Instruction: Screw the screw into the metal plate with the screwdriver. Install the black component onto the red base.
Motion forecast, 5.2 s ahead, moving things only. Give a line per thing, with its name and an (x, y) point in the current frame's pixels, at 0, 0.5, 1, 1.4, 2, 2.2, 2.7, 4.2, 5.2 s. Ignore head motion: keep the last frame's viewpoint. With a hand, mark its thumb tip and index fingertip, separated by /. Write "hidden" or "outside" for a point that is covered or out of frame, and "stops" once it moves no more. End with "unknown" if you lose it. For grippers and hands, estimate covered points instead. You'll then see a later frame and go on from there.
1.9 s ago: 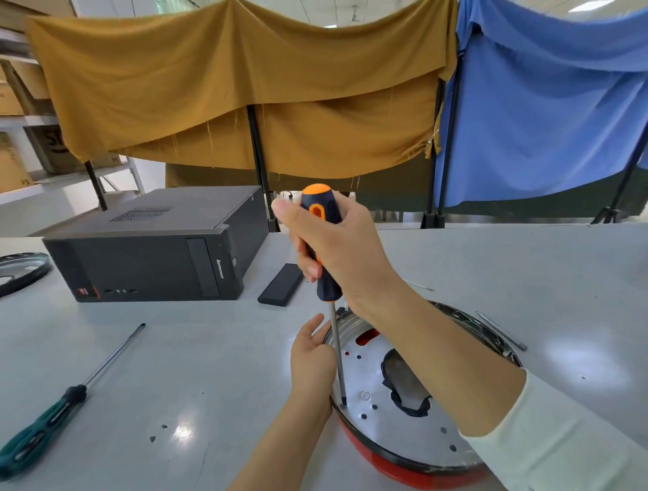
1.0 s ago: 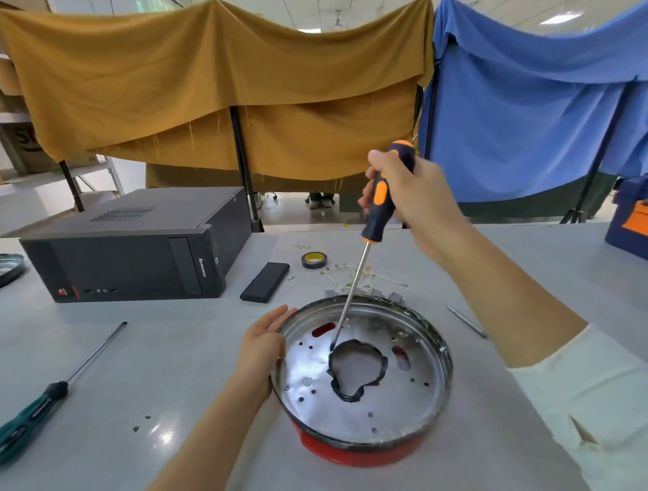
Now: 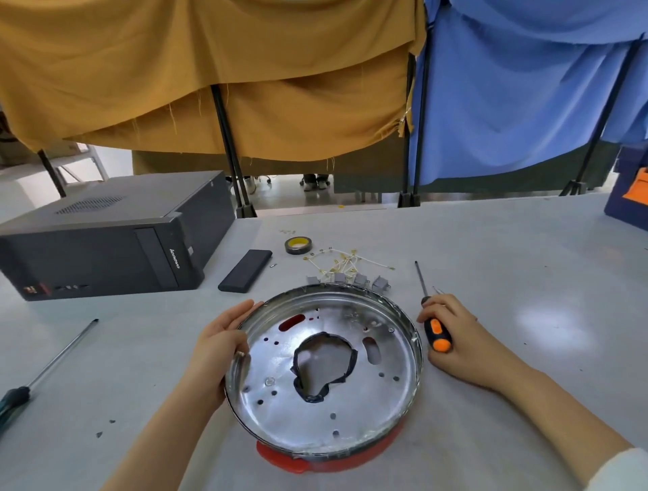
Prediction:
orange and black screwdriver: (432, 319) (412, 350) stops
red base with metal plate: (325, 377) (327, 376) (301, 288) (309, 297) (321, 379) (319, 394) (318, 389) (342, 394) (338, 394)
left hand: (244, 353)/(258, 307) (248, 352)/(254, 346) (224, 288)/(241, 242) (213, 262)/(249, 266) (240, 358)/(251, 307) (238, 388)/(246, 325) (303, 321)/(317, 290) (282, 316)/(297, 300) (306, 309)/(314, 300)
right hand: (433, 350)/(417, 325) (381, 311)/(390, 329) (380, 272)/(377, 254) (394, 296)/(399, 288) (386, 313)/(359, 323) (376, 344)/(367, 331) (353, 318)/(325, 303) (316, 289)/(296, 299) (313, 305)/(308, 283)

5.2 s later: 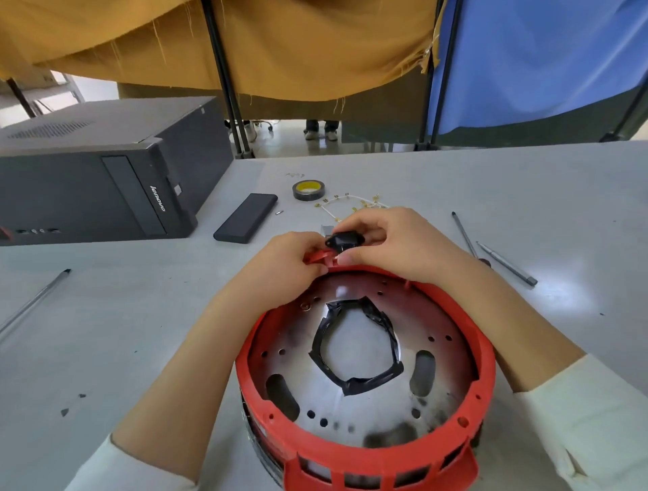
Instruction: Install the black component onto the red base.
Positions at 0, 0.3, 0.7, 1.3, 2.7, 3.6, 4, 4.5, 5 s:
red base with metal plate: (362, 370) (362, 371) (364, 370) (365, 370) (364, 369) (362, 369) (362, 372) (363, 380) (364, 388)
black socket component: (344, 241) (344, 243) (343, 247) (341, 251) (343, 260) (351, 263) (344, 264) (336, 265) (340, 269)
left hand: (322, 265)/(332, 254) (329, 261)/(337, 260) (331, 253)/(339, 245) (328, 243)/(330, 247) (341, 250)/(338, 258) (349, 263)/(345, 259) (371, 265)/(347, 272) (368, 289)/(349, 261) (369, 289)/(345, 267)
right hand: (334, 260)/(328, 232) (332, 263)/(328, 235) (331, 266)/(329, 239) (334, 265)/(325, 242) (335, 251)/(346, 251) (351, 259)/(353, 258) (339, 270)/(352, 261) (332, 271)/(344, 262) (335, 268)/(342, 258)

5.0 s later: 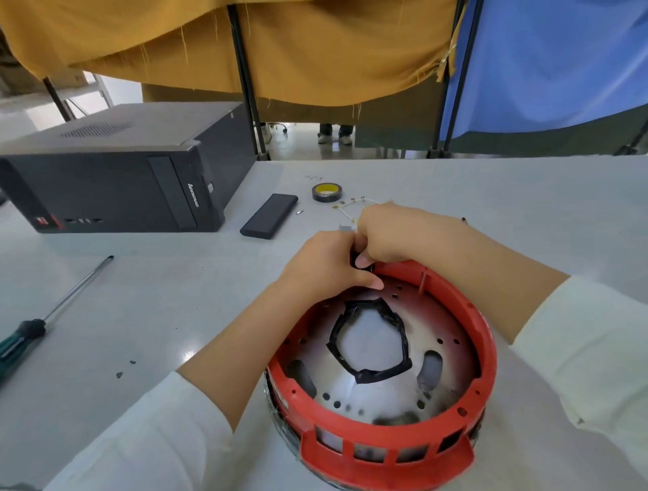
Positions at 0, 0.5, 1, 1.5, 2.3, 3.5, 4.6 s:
red base with metal plate: (377, 370) (376, 354) (367, 345) (354, 350) (385, 340) (387, 343) (380, 350)
black socket component: (361, 261) (354, 251) hidden hidden (363, 385) stops
small gray switch: (346, 229) (346, 229) (346, 229) (346, 229) (346, 229) (348, 209) hidden
left hand: (384, 282)/(363, 262) (364, 264)/(353, 232) (325, 274)/(299, 244) (292, 263)/(314, 239) (338, 255)/(333, 246) (332, 250)/(329, 242) (347, 256)/(343, 224)
right hand: (354, 262)/(360, 254) (352, 252)/(362, 246) (437, 261)/(422, 261) (403, 270)/(398, 253) (378, 239)/(356, 232) (337, 223)/(340, 205) (331, 229)/(350, 229)

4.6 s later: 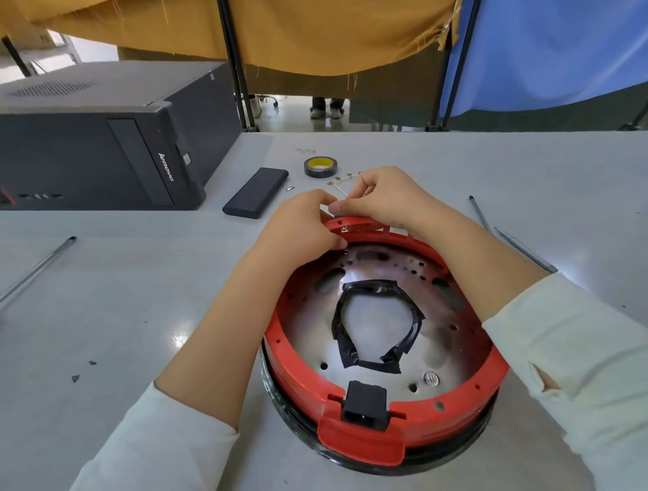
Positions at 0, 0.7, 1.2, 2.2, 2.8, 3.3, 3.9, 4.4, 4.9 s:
left hand: (344, 239)/(340, 202) (350, 239)/(347, 204) (348, 244)/(348, 213) (347, 241)/(344, 214) (341, 244)/(343, 220) (338, 240)/(354, 219) (341, 241)/(351, 224) (338, 246)/(352, 215) (338, 245)/(350, 224)
right hand: (326, 208)/(348, 207) (330, 208)/(337, 206) (331, 202)/(347, 215) (328, 206)/(354, 213) (336, 211)/(350, 217) (351, 236)/(350, 217) (356, 232)/(350, 216) stops

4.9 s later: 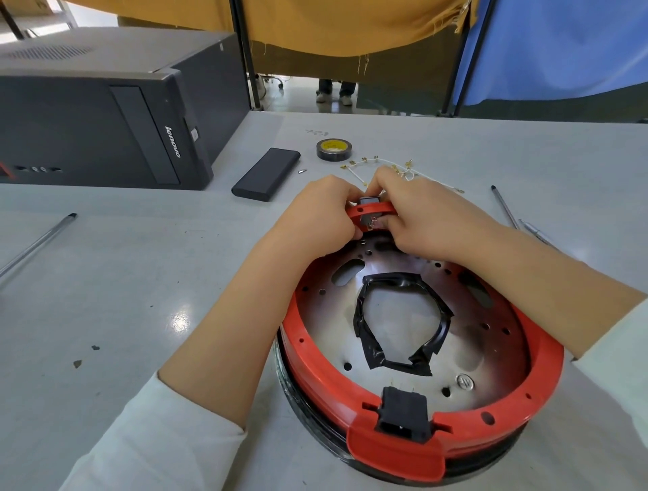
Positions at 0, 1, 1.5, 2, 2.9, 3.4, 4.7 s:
left hand: (357, 231)/(370, 210) (354, 222)/(370, 207) (353, 226)/(375, 202) (356, 227)/(360, 172) (362, 229)/(375, 207) (355, 225)/(355, 186) (361, 223)/(362, 207)

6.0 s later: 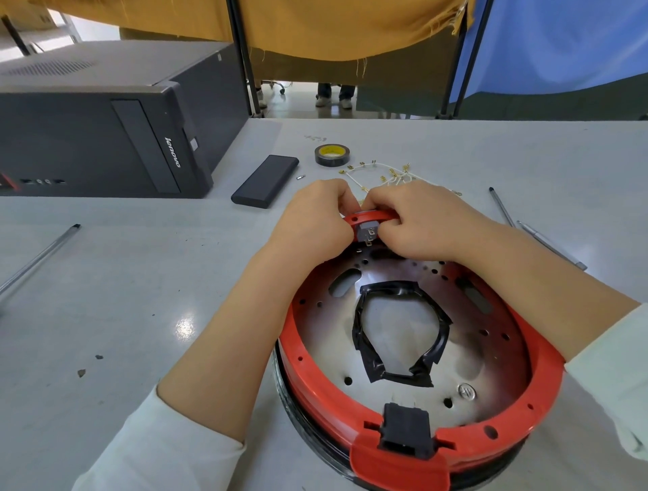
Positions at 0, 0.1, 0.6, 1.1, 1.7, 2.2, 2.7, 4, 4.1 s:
red base with metal plate: (410, 350) (409, 351) (405, 352) (405, 352) (408, 337) (407, 337) (402, 350) stops
small gray switch: hidden hidden hidden hidden (392, 203) (404, 150) (387, 190) (381, 225) (381, 226)
left hand: (353, 225)/(354, 216) (356, 224)/(359, 211) (350, 231)/(365, 221) (346, 231)/(365, 225) (346, 238)/(369, 215) (346, 238)/(368, 215) (339, 237)/(356, 218) (344, 236)/(357, 226) (344, 235)/(357, 225)
right hand: (385, 227)/(371, 226) (386, 226)/(366, 223) (381, 228)/(372, 225) (385, 205)/(367, 211) (415, 189)/(389, 173) (383, 165)/(393, 138) (356, 186)/(377, 191) (364, 200)/(381, 216) (363, 202)/(380, 216)

